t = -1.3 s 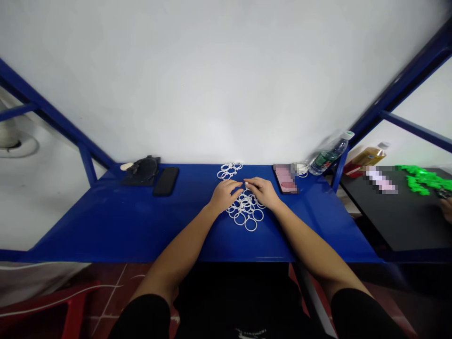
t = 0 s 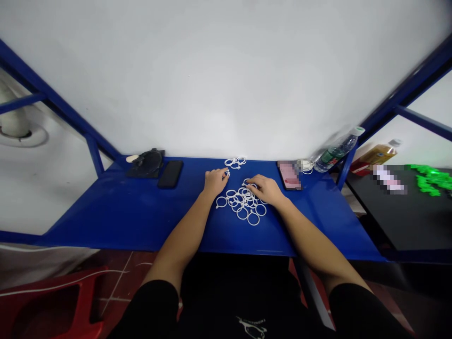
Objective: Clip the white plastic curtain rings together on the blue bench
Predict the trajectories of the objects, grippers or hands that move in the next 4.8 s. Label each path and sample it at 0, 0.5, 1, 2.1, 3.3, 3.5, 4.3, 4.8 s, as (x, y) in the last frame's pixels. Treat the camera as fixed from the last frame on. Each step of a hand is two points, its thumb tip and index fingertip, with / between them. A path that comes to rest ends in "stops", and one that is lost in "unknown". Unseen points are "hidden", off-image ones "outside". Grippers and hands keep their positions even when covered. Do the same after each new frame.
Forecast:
left hand: (227, 175)/(229, 169) (236, 173)/(239, 171) (248, 183)/(247, 184) (231, 176)/(229, 176) (247, 181)/(246, 183) (245, 179)/(244, 182) (227, 175)/(225, 169) (226, 175)/(225, 172)
right hand: (248, 186)/(245, 183) (250, 182)/(246, 178) (250, 185)/(244, 184) (252, 182)/(248, 181) (250, 184)/(247, 184) (249, 182)/(247, 182) (232, 174)/(222, 169) (239, 165)/(235, 157)

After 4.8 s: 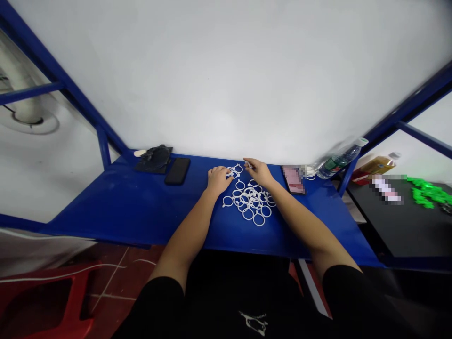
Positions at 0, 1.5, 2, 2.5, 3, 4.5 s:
left hand: (232, 176)/(230, 173) (253, 188)/(257, 188) (238, 175)/(240, 171) (235, 172)/(235, 172) (257, 187)/(259, 183) (246, 169)/(247, 168)
right hand: (246, 167)/(242, 159) (257, 187)/(257, 189) (261, 185)/(260, 185) (261, 185)/(259, 181) (262, 185)/(257, 183) (285, 185)/(281, 177)

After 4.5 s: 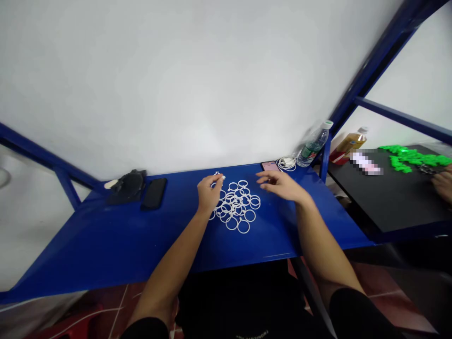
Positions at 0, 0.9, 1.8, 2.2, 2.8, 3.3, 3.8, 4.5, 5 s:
white curtain ring: hidden (216, 187) (217, 186) (218, 186) (217, 188) (239, 188) (240, 191) hidden hidden
left hand: (221, 177)/(223, 176) (242, 189)/(241, 189) (234, 186)/(235, 184) (219, 185)/(218, 182) (217, 185)/(217, 186) (240, 189)/(241, 188) (240, 188)/(241, 190) (221, 184)/(219, 182) (221, 184)/(220, 180)
right hand: (263, 184)/(259, 177) (243, 187)/(242, 189) (243, 186)/(241, 188) (243, 188)/(240, 189) (242, 189)/(240, 191) (242, 188)/(237, 188) stops

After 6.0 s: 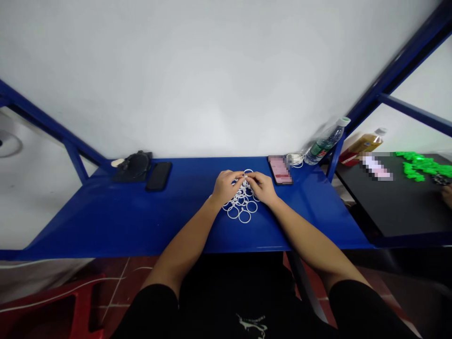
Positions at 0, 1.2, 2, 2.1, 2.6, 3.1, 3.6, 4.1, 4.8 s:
pile of white curtain rings: (241, 202) (238, 195) (232, 187) (233, 186) (235, 190) (236, 192) (241, 195) stops
left hand: (244, 178)/(245, 176) (241, 212)/(234, 184) (236, 198)/(234, 178) (237, 195)/(234, 177) (239, 197)/(240, 181) (236, 189)/(228, 174) (240, 190)/(234, 175) (234, 181)/(231, 170) (239, 180)/(240, 175)
right hand: (247, 178)/(243, 177) (237, 192)/(235, 171) (243, 206)/(242, 171) (238, 201)/(237, 170) (230, 188)/(230, 172) (238, 186)/(233, 177) (238, 184)/(235, 176) (248, 184)/(242, 179) (243, 180)/(240, 182)

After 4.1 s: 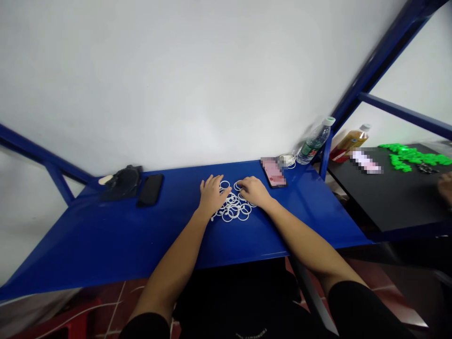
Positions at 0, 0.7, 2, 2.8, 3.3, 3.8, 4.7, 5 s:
white curtain ring: hidden (233, 182) (230, 183) (210, 178) stops
white curtain ring: hidden hidden hidden (225, 185) (231, 179) (233, 184) (236, 187) (217, 173)
left hand: (228, 188)/(224, 177) (232, 187)/(234, 181) (228, 184)/(228, 184) (224, 188)/(227, 186) (231, 185)/(233, 185) (234, 184)/(236, 188) (237, 194)/(236, 194) (220, 180)/(220, 180)
right hand: (243, 189)/(236, 185) (236, 187)/(234, 189) (242, 185)/(233, 180) (241, 193)/(239, 193) (236, 189)/(233, 182) (236, 190)/(229, 182) (240, 186)/(232, 182) (239, 184)/(236, 169)

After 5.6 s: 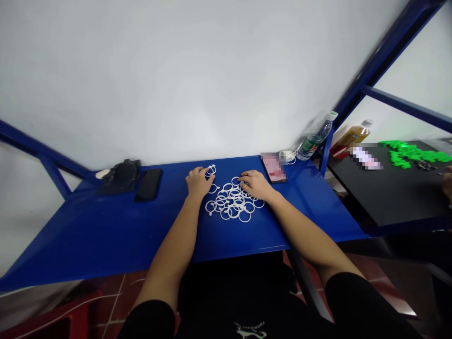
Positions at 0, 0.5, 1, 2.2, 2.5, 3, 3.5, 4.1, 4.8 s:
white curtain ring: hidden hidden (231, 183) (213, 175) stops
left hand: (213, 175)/(210, 169) (223, 185)/(223, 182) (232, 185)/(233, 184) (216, 176)/(215, 174) (230, 189)/(231, 188) (228, 180)/(229, 184) (233, 184)/(234, 187) (234, 184)/(232, 189) (237, 187)/(236, 190)
right hand: (241, 184)/(237, 181) (244, 183)/(242, 184) (236, 184)/(230, 178) (240, 187)/(232, 186) (238, 193)/(235, 194) (236, 187)/(229, 180) (239, 185)/(234, 186) (238, 183)/(235, 185) (244, 184)/(237, 187)

